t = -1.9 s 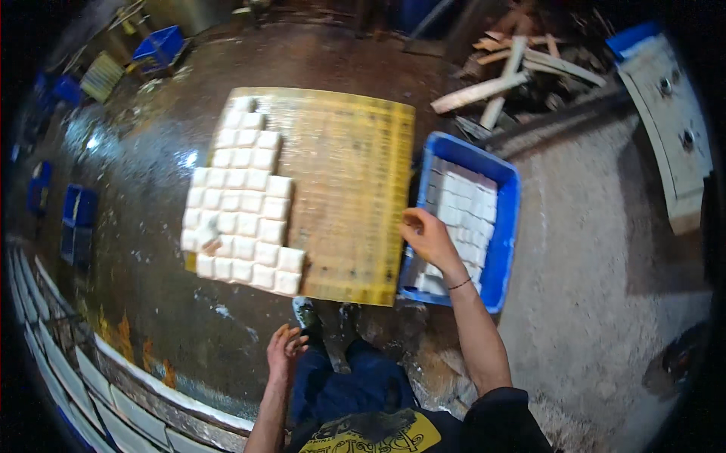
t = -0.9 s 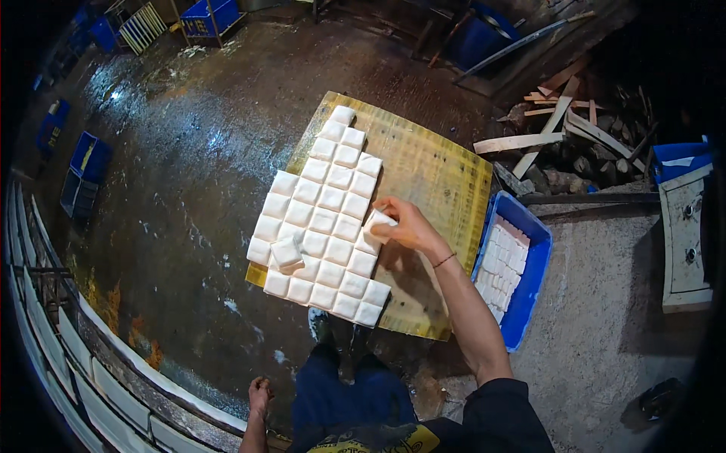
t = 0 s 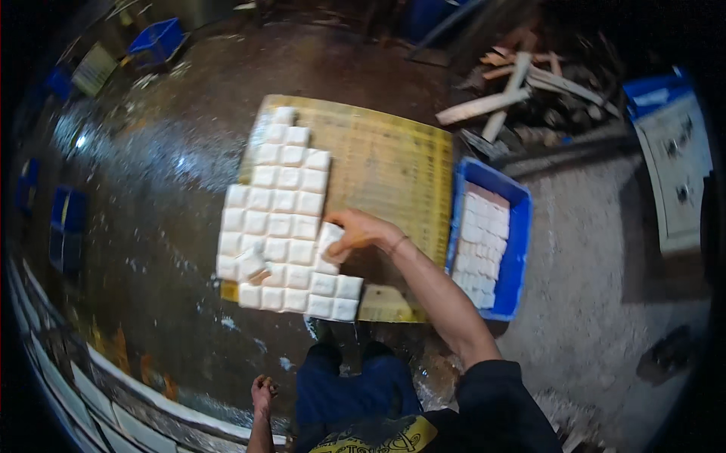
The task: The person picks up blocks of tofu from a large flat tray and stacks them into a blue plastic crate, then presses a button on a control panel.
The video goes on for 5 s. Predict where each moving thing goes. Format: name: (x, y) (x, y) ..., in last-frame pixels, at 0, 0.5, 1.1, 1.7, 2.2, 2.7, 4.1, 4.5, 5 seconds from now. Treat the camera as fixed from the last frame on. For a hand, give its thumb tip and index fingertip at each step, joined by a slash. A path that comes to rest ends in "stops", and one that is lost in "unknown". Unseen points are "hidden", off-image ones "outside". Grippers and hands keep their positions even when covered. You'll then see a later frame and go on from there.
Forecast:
small stack of white tofu blocks: (331, 241) (497, 277) (472, 298) hidden hidden hidden hidden hidden hidden
white tofu block: (349, 288) (349, 288) (349, 288) (344, 287) (346, 286) (497, 283) hidden hidden hidden
small stack of white tofu blocks: (318, 161) (318, 161) (318, 161) (318, 161) (318, 161) (318, 161) (305, 168) (318, 163) (310, 183)
left hand: (267, 379)/(262, 375) (284, 388)/(278, 384) (302, 398)/(294, 393) (322, 332)/(322, 323) (332, 322)/(334, 326) (325, 361)/(317, 354) (230, 369)/(223, 365) (237, 369)/(228, 362) (229, 349)/(219, 341)
right hand: (329, 253)/(321, 232) (490, 280)/(488, 270) (473, 287)/(470, 288) (350, 284)/(354, 262) (345, 297)/(337, 282) (491, 288)/(488, 281) (301, 174)/(307, 161) (314, 169)/(313, 156) (308, 189)/(311, 172)

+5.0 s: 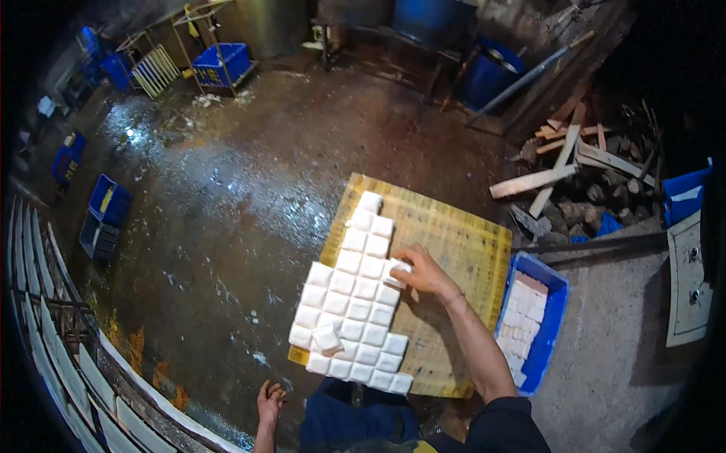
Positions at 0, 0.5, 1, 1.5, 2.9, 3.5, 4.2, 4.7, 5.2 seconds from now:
small stack of white tofu blocks: (397, 272) (388, 280) (357, 312) (327, 320) (312, 339) (418, 370) (483, 376) (496, 356) (489, 359)
small stack of white tofu blocks: (382, 226) (382, 226) (382, 226) (373, 232) (383, 251) (530, 337) (552, 376) stops
left hand: (276, 391)/(265, 380) (336, 329)/(328, 312) (336, 308)/(350, 298) (309, 315)/(320, 303) (296, 329)/(308, 315) (395, 359)/(408, 352) (474, 362)/(476, 357) (491, 348)/(472, 339) (510, 353)/(506, 346)
right hand: (394, 276)/(396, 258) (384, 293)/(385, 270) (358, 315)/(357, 287) (372, 235)/(377, 221) (390, 255)/(386, 242) (519, 334)/(517, 325) (492, 350)/(490, 339) (484, 355)/(489, 348) (496, 359)/(497, 347)

